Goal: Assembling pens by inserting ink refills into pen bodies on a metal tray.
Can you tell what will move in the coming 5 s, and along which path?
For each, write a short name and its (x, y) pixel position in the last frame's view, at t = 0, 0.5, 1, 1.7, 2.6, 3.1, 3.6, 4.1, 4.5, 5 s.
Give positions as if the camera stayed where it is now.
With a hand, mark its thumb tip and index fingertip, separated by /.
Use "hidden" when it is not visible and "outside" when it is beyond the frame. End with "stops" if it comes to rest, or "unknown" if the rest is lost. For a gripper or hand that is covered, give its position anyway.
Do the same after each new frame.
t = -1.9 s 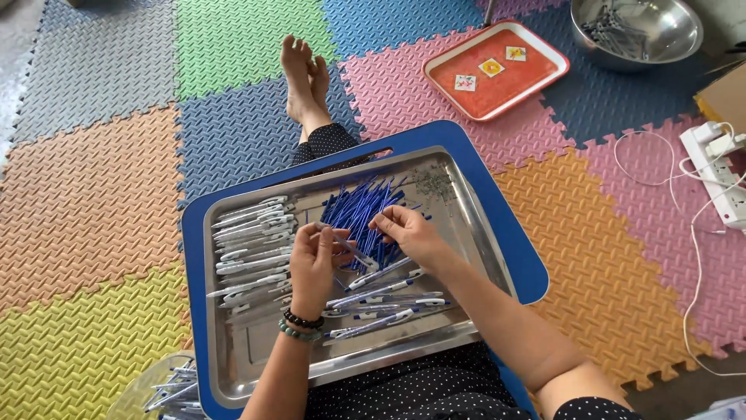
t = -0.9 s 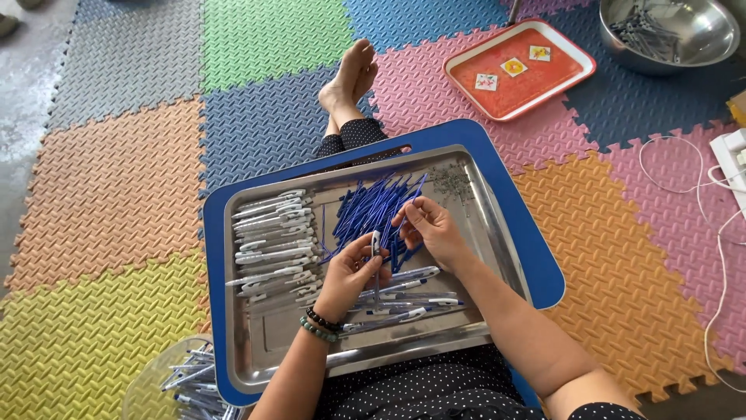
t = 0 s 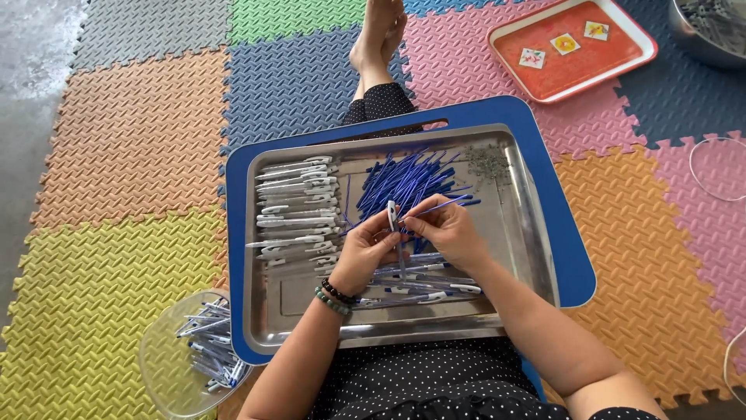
clear pen with white clip: (396, 233) (397, 232) (397, 232) (404, 259) (390, 262) (386, 260) (371, 243) (283, 209) hidden hidden
blue ink refill: (435, 209) (431, 216) (430, 219) (444, 209) (460, 186) hidden hidden hidden hidden hidden
blue ink refill: hidden hidden hidden hidden hidden (417, 214) (409, 226) (502, 155) (515, 161) hidden
left hand: (397, 235)/(393, 207) (400, 234)/(392, 208) (401, 231)/(392, 208) (407, 259)/(413, 233) (393, 259)/(402, 221) (390, 245)/(401, 220) (373, 228)/(382, 233) (309, 204)/(307, 174) (290, 194)/(284, 177) (289, 196)/(263, 182)
right hand: (405, 221)/(410, 214) (399, 227)/(406, 222) (397, 223)/(400, 212) (415, 205)/(417, 215) (475, 168)/(465, 174) (422, 203)/(416, 211) (415, 214)/(412, 221) (482, 157)/(492, 157) (500, 160)/(508, 161) (427, 244)/(427, 234)

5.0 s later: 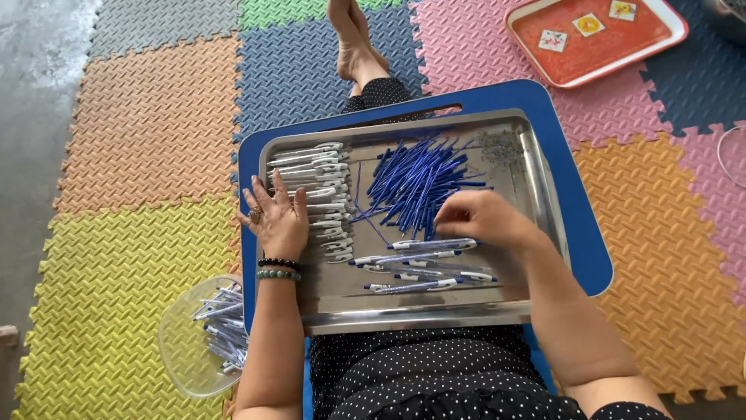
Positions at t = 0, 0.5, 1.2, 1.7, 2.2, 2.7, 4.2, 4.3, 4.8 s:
clear pen with white clip: (434, 244) (419, 248) (414, 208) (397, 222) (404, 225) (405, 226) (404, 246) stops
blue ink refill: hidden hidden hidden (438, 199) (435, 201) (434, 217) hidden hidden hidden
left hand: (301, 187)/(276, 173) (304, 190)/(276, 173) (390, 208)/(389, 193) (400, 223)/(399, 197) (408, 230)/(408, 207) (409, 231)/(406, 207) (403, 255)/(411, 229) (403, 253)/(410, 228) (401, 246)/(408, 220)
right hand: (440, 236)/(440, 226) (429, 247)/(433, 243) (420, 214)/(419, 207) (429, 196)/(431, 192) (411, 217)/(414, 209) (403, 222)/(411, 217) (456, 176)/(456, 183) (436, 190)/(444, 173) (449, 181)/(442, 191)

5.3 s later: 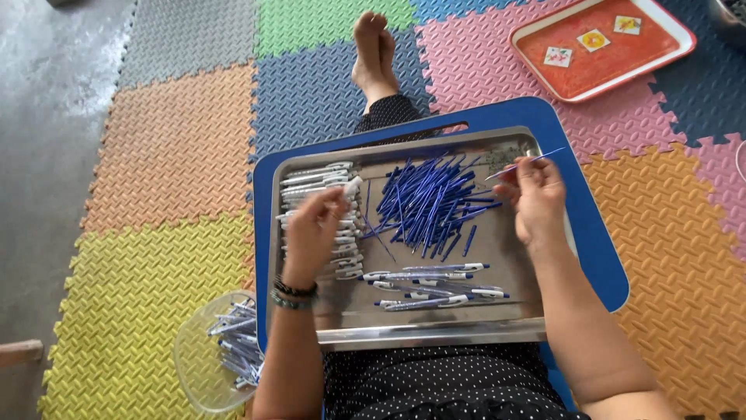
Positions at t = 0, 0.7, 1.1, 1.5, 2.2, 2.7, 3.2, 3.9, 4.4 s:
clear pen with white clip: (332, 198) (301, 200) stops
clear pen with white clip: (408, 275) (408, 275) (408, 275) (393, 269) (390, 225) (407, 239) stops
blue ink refill: (526, 162) (560, 151) (414, 225) (450, 194) (475, 191) (449, 214) (445, 222) (444, 222) (438, 234)
left hand: (347, 205)/(346, 190) (342, 222)/(350, 215) (369, 278)/(369, 271) (373, 273)/(372, 264) (374, 211)/(375, 196) (393, 222)/(396, 203) (399, 225)/(398, 206) stops
right hand: (529, 158)/(527, 161) (563, 149)/(554, 145) (413, 230)/(408, 228) (443, 198)/(440, 200) (446, 198)/(452, 193) (414, 232)/(417, 226) (412, 240)/(414, 233) (410, 239)/(415, 230) (407, 243)/(411, 236)

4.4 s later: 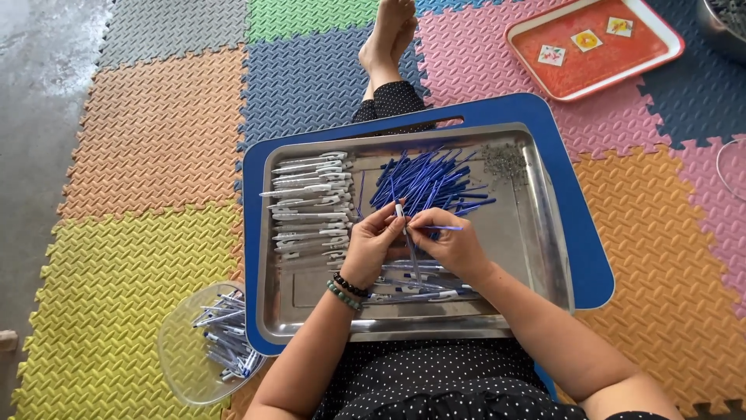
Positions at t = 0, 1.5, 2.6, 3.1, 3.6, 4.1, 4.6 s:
clear pen with white clip: (407, 237) (421, 237) (406, 251) (394, 231) (387, 229) (351, 192) hidden
blue ink refill: hidden hidden hidden hidden (432, 204) (537, 160) (541, 149)
left hand: (398, 219)/(398, 201) (418, 244)/(423, 232) (407, 240)/(409, 218) (375, 218)/(393, 221) (369, 217)/(383, 219) (373, 210)/(360, 176) (293, 185)/(304, 178)
right hand: (406, 236)/(410, 229) (439, 193)/(442, 207) (428, 207)/(421, 212) (439, 201)/(434, 208) (444, 194)/(431, 198) (532, 155)/(527, 155) (531, 146)/(525, 151)

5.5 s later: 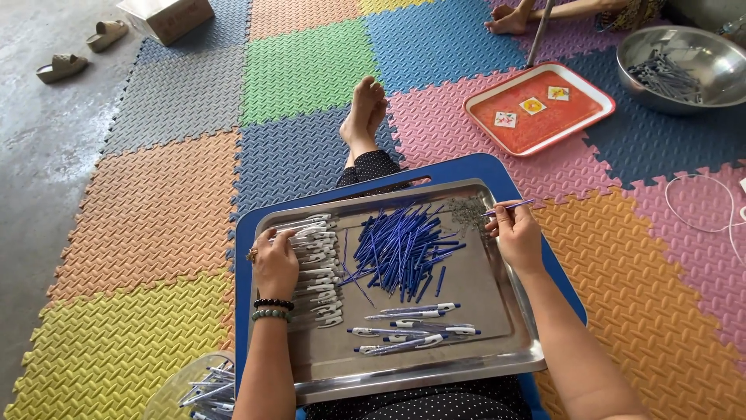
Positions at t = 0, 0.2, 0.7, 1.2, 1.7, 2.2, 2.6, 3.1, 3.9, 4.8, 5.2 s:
clear pen with white clip: (408, 344) (408, 344) (408, 344) (408, 344) (408, 344) (414, 341) (409, 275) (383, 273) (386, 276) (403, 296) (401, 303)
blue ink refill: (508, 207) (507, 207) (509, 209) (510, 208) (507, 210) (505, 208) (490, 203) (412, 249) (413, 261) hidden hidden
left hand: (287, 242)/(293, 234) (289, 239)/(290, 230) (302, 230)/(298, 216) (298, 223)/(285, 215) (407, 306)/(406, 303) (425, 312)/(421, 307) (414, 283)/(412, 256) (386, 280)/(376, 250) (391, 282)/(375, 254) (405, 305)/(403, 271) (403, 313)/(405, 280)
right hand: (500, 206)/(495, 208) (500, 207)/(495, 209) (500, 210)/(496, 212) (500, 209)/(495, 212) (498, 209)/(492, 212) (494, 209)/(490, 211) (480, 202)/(476, 208) (392, 256)/(396, 252) (385, 272)/(390, 267) (400, 253)/(404, 259) (409, 250)/(405, 257)

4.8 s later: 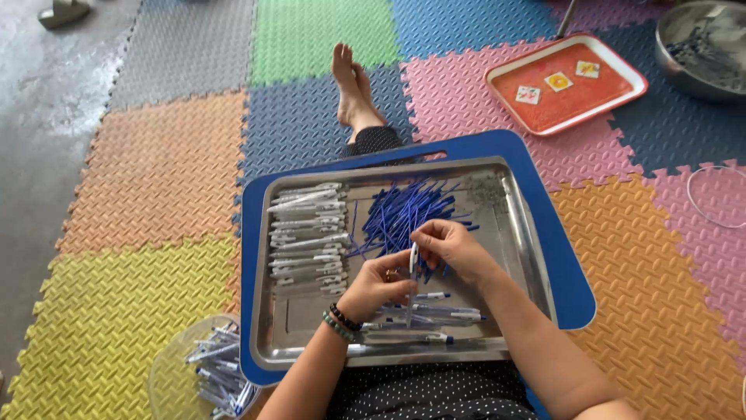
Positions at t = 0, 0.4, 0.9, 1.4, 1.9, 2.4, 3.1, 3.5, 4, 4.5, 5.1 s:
clear pen with white clip: (413, 278) (410, 284) (408, 299) (407, 280) (409, 293) (384, 263) (322, 229) (290, 219) hidden hidden hidden
clear pen with white clip: hidden hidden hidden hidden hidden hidden (388, 319) (388, 319) (388, 319) (388, 296) (401, 260)
blue ink refill: hidden hidden hidden (414, 230) (445, 214) (417, 245) (416, 230) (347, 210) (354, 213) (477, 170) (508, 166)
left hand: (415, 287)/(413, 252) (412, 294)/(415, 261) (408, 304)/(419, 255) (409, 293)/(405, 246) (410, 295)/(415, 261) (388, 251)/(402, 248) (327, 225)/(346, 226) (271, 217)/(267, 224) (296, 235)/(288, 232) (382, 292)/(385, 285) (388, 289)/(393, 245)
right hand: (412, 234)/(415, 240) (421, 231)/(416, 238) (482, 195)/(470, 196) (409, 245)/(407, 241) (440, 213)/(438, 215) (422, 230)/(421, 236) (413, 238)/(417, 230) (365, 230)/(366, 224) (364, 234)/(369, 231) (480, 191)/(485, 189) (488, 186)/(493, 183)

